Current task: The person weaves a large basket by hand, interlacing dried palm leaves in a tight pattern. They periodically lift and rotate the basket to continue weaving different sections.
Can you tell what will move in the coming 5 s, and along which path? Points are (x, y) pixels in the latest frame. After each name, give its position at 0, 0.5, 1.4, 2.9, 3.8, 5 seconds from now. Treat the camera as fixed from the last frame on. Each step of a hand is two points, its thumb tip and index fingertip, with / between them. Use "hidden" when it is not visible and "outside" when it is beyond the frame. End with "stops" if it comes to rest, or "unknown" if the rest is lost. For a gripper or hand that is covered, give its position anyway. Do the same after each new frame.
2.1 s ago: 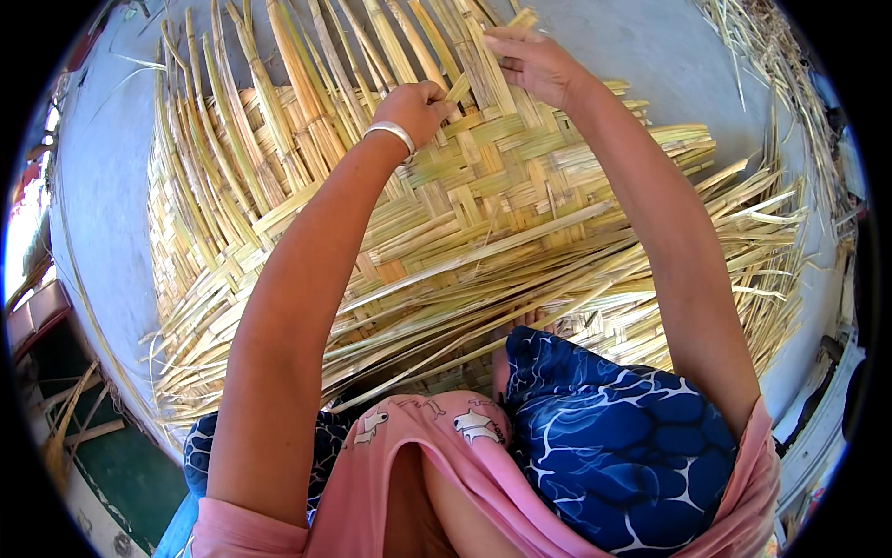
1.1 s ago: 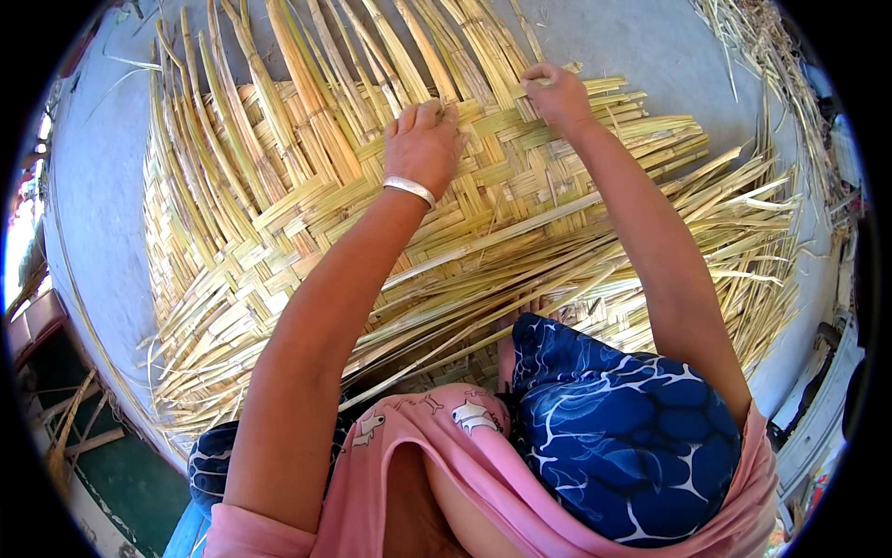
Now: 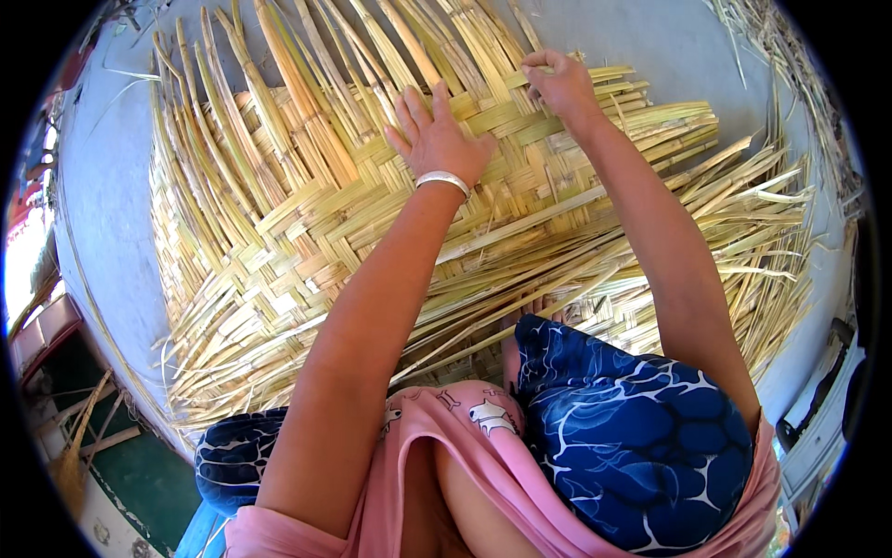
short yellow-green palm strip: (495, 91) (526, 71) (523, 62) hidden hidden hidden
left hand: (486, 135)/(436, 83) (496, 100)/(484, 64) (515, 54)/(495, 54) (309, 328)/(307, 312) (269, 315)/(262, 294) (325, 329)/(314, 339)
right hand: (526, 68)/(524, 66) (551, 60)/(542, 55) (519, 48)/(516, 41) (503, 186)/(480, 159) (496, 179)/(493, 159) (444, 310)/(435, 289)

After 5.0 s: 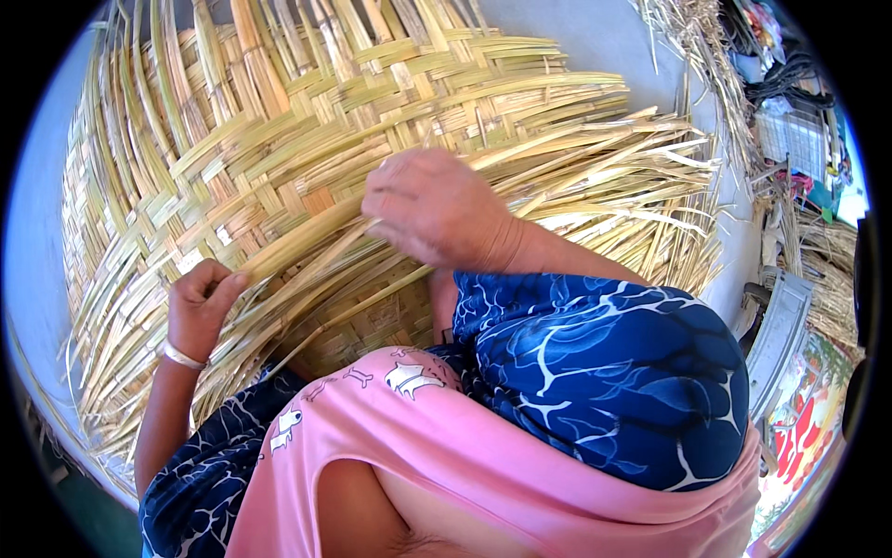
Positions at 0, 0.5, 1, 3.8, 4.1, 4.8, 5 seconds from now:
long flat dried palm strip: (314, 232) (364, 146) (363, 88) (141, 111) (216, 134) (110, 63) (123, 83)
left hand: (240, 278)/(227, 293) (175, 272)/(161, 295) (146, 244)/(135, 270) (48, 256)/(54, 245) (77, 205)/(85, 201) unknown
right hand: (382, 229)/(373, 203) (417, 212)/(405, 194) (449, 234)/(451, 201) unknown

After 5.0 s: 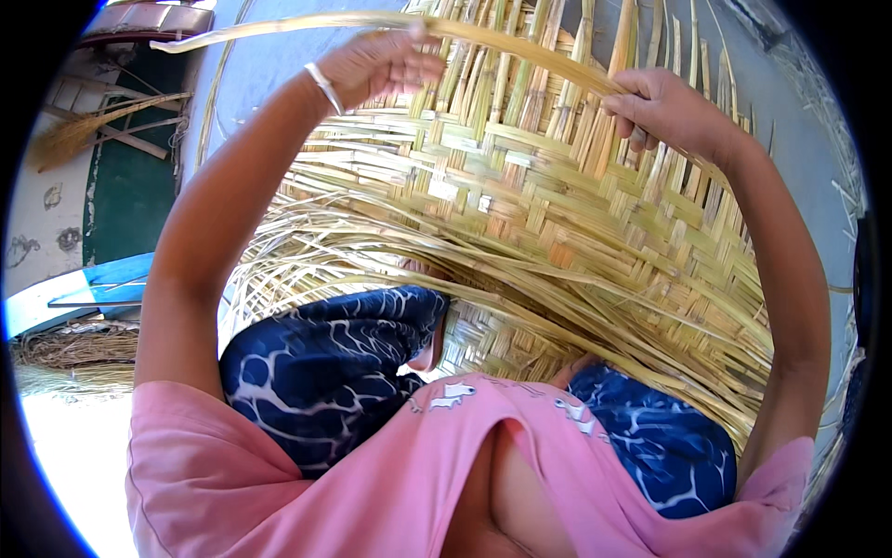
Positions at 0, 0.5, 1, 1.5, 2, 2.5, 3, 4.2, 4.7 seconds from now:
long flat dried palm strip: (523, 49) (640, 44) (553, 53) (543, 71) (552, 86) (547, 73) (471, 45) (448, 105) (441, 108)
left hand: (422, 34)/(438, 46) (479, 62)/(475, 58) (492, 53)/(485, 56) (490, 92)/(491, 75) (458, 8)/(493, 21) (522, 41)/(531, 38) outside (356, 90)/(365, 94) (359, 96)/(360, 101)
right hand: (610, 103)/(615, 118) (628, 57)/(625, 58) (515, 53)/(513, 54) (510, 77)/(507, 79) (517, 95)/(514, 94) (515, 94)/(520, 89) (496, 84)/(508, 101) (516, 116)/(541, 123) (516, 121)/(536, 120)

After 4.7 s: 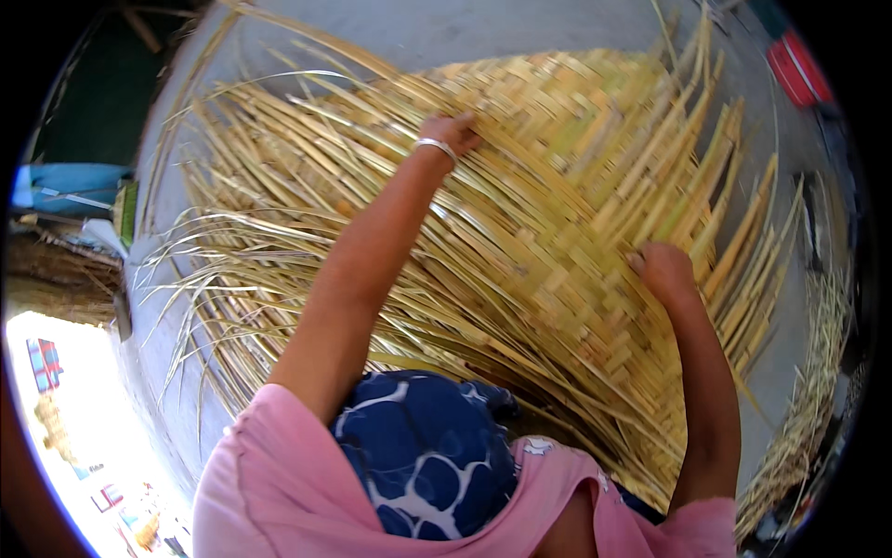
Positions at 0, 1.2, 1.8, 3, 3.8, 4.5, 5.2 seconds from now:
long flat dried palm strip: (544, 174) (545, 174) (631, 257) (636, 262) (655, 273) (681, 293) (686, 317)
left hand: (471, 114)/(464, 117) (503, 106)/(504, 115) (601, 134)/(587, 147) (547, 178)/(554, 151) (540, 225)/(564, 196) (529, 219)/(554, 184) (533, 218)/(557, 182)
right hand: (632, 256)/(647, 264) (571, 201)/(575, 195) (584, 187)/(591, 195) (592, 216)/(588, 204) (745, 381)/(739, 370) (753, 375)/(746, 372) (740, 405)/(738, 402)

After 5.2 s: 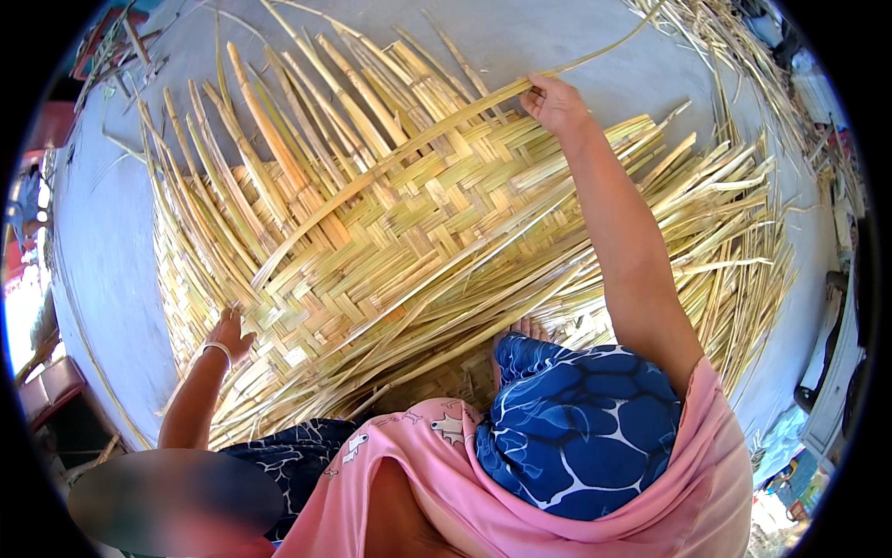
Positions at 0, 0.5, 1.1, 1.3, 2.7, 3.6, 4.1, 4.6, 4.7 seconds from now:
long flat dried palm strip: (383, 166) (450, 113) (563, 63) (509, 80) (300, 230) (260, 227) (249, 230) (247, 228) (241, 234)
left hand: (252, 339)/(237, 307) (482, 57)/(475, 56) (550, 69)/(539, 81) (515, 52)/(518, 61) (234, 368)/(230, 366) (265, 251)/(263, 259) stops
right hand: (529, 73)/(527, 74) (590, 37)/(573, 35) (615, 32)/(595, 31) (631, 32)/(596, 25) (512, 183)/(519, 177) (272, 169)/(277, 157) (234, 154)/(243, 153) (221, 161)/(229, 177) (216, 184)/(228, 192)

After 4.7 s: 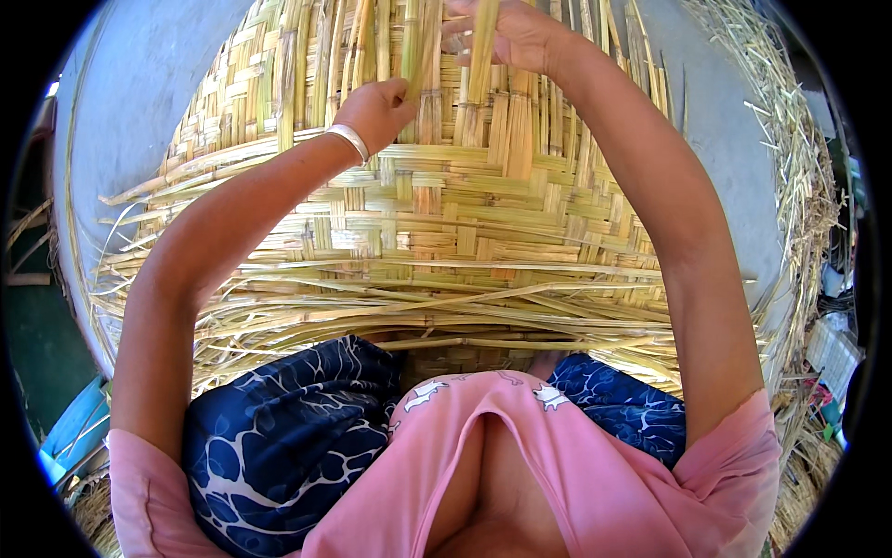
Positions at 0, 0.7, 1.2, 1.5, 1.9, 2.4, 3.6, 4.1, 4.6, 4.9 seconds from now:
long flat dried palm strip: (386, 63) (494, 116) (444, 127) (437, 127) (430, 129) (426, 118) (416, 112) (419, 116) stops
left hand: (413, 104)/(402, 105) (436, 117)/(424, 111) (412, 174)/(393, 128) (422, 169)/(404, 121) (409, 192)/(396, 149) (301, 137)/(305, 113) (248, 130)/(238, 128) (266, 133)/(265, 131) (273, 132)/(269, 135) (274, 141)/(276, 140)
right hand: outside/(439, 16) (585, 102)/(588, 108) (557, 155)/(558, 156) (538, 132)/(559, 132) (526, 136)/(548, 138) (531, 122)/(557, 116) (523, 105)/(544, 107) (521, 113)/(539, 113) stops

